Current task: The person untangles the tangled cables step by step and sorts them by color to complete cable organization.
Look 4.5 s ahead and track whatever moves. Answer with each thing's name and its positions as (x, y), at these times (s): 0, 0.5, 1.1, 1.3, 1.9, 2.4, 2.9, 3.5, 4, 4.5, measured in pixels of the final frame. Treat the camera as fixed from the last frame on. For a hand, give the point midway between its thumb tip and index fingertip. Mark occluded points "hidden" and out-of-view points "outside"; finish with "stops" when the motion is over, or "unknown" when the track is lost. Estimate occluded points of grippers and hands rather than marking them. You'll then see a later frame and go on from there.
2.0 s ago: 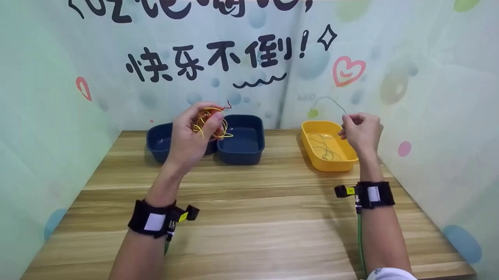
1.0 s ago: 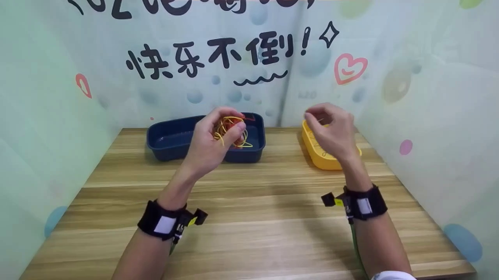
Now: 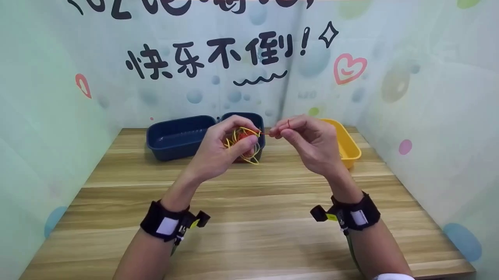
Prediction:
tangled bundle of thin cables: (243, 142) (237, 140) (234, 139) (231, 134) (233, 134) (239, 137) (242, 140) (239, 139) (235, 135) (234, 133)
thin red cable: (269, 133) (273, 129) (286, 119) (282, 114) (271, 108) (259, 126) (266, 131) (268, 130) (273, 125) (274, 121)
left hand: (254, 129) (247, 135) (244, 132) (241, 127) (240, 125) (246, 129) (251, 135) (247, 133) (241, 128) (240, 127)
right hand: (279, 126) (296, 111) (319, 98) (312, 99) (283, 112) (268, 125) (266, 129) (275, 124) (284, 118) (287, 115)

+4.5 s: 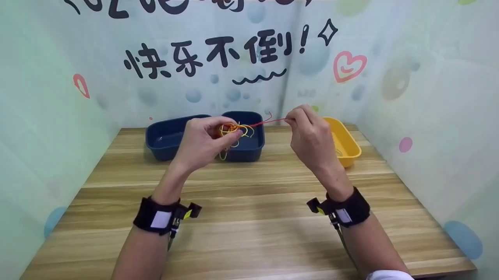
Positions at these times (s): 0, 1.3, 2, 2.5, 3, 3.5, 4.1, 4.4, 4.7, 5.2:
tangled bundle of thin cables: (232, 133) (234, 134) (236, 136) (242, 139) (244, 141) (245, 144) (248, 145) (249, 147) (251, 141) (245, 143)
thin red cable: (273, 121) (267, 124) (271, 124) hidden hidden hidden hidden hidden hidden (272, 155)
left hand: (238, 126) (237, 122) (242, 125) (246, 128) (249, 132) (251, 136) (252, 131) (247, 129) (249, 126) (253, 137)
right hand: (286, 114) (275, 123) (278, 115) (265, 129) (261, 136) (265, 138) (266, 137) (269, 136) (268, 134) (269, 131)

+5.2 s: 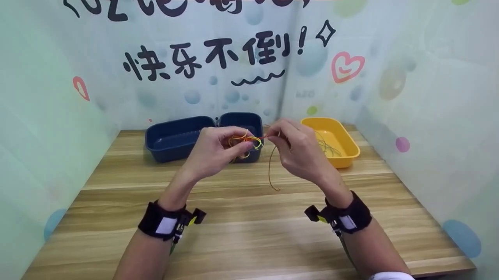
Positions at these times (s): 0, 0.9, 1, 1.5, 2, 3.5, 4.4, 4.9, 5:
tangled bundle of thin cables: (243, 144) (205, 120) (201, 121) (203, 119) (211, 124) (234, 133) (232, 135) (217, 131) (215, 129)
thin red cable: (271, 156) (292, 109) (272, 107) (240, 137) hidden hidden hidden hidden hidden
thin red cable: hidden hidden hidden hidden hidden (259, 134) (278, 119) (289, 103) (303, 100)
left hand: (251, 137) (210, 110) (206, 109) (205, 108) (215, 114) (238, 125) (231, 131) (218, 125) (215, 122)
right hand: (267, 131) (290, 107) (281, 107) (246, 131) (248, 128) (265, 131) (297, 112) (312, 103) (313, 100)

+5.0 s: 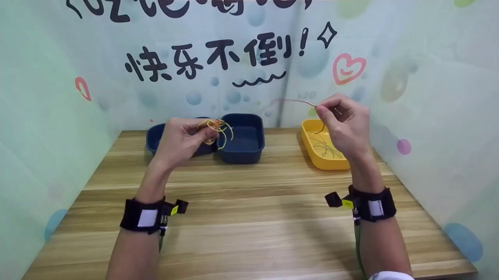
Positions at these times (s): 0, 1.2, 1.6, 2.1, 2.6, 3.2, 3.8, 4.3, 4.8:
tangled bundle of thin cables: (216, 131) (212, 124) (221, 126) (241, 136) (245, 142) (237, 132) (225, 123) (227, 124) (227, 127)
thin red cable: (304, 102) (245, 140) hidden hidden hidden hidden hidden hidden hidden
thin red cable: hidden hidden hidden hidden (254, 135) (259, 126) (254, 126) (262, 122) (266, 120)
left hand: (216, 124) (210, 117) (220, 120) (241, 132) (245, 136) (236, 125) (225, 112) (226, 114) (228, 118)
right hand: (315, 103) (250, 127) (253, 123) (252, 125) (253, 132) (269, 118) (278, 108) (287, 103) (296, 99)

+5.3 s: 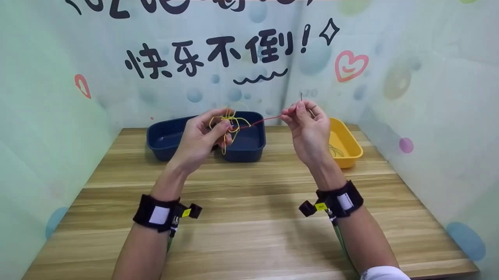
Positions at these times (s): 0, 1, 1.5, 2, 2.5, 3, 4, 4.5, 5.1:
tangled bundle of thin cables: (228, 127) (238, 132) (237, 134) (237, 135) (231, 136) (210, 124) (218, 126) (222, 128) (233, 134)
thin red cable: (267, 118) (258, 135) (257, 135) (258, 136) (267, 128) (269, 113) (245, 136) hidden hidden
left hand: (229, 114) (239, 125) (239, 130) (240, 132) (233, 132) (213, 114) (220, 117) (224, 118) (235, 127)
right hand: (296, 98) (257, 130) (259, 132) (261, 132) (273, 121) (273, 117) (252, 121) (251, 133) (252, 132)

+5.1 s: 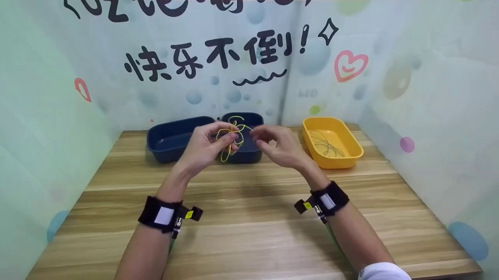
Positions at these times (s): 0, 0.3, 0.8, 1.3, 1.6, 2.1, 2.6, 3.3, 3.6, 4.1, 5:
tangled bundle of thin cables: (232, 136) (243, 143) (246, 148) (247, 152) (250, 154) (255, 153) (260, 147) (262, 146) (263, 146) (265, 147) (262, 142)
left hand: (234, 128) (243, 135) (243, 134) (236, 132) (226, 124) (206, 112) (203, 114) (238, 137) (228, 135) (223, 136) (220, 148)
right hand: (251, 134) (243, 129) (243, 137) (245, 144) (246, 149) (251, 144) (255, 135) (256, 135) (257, 137) (260, 133) (262, 125)

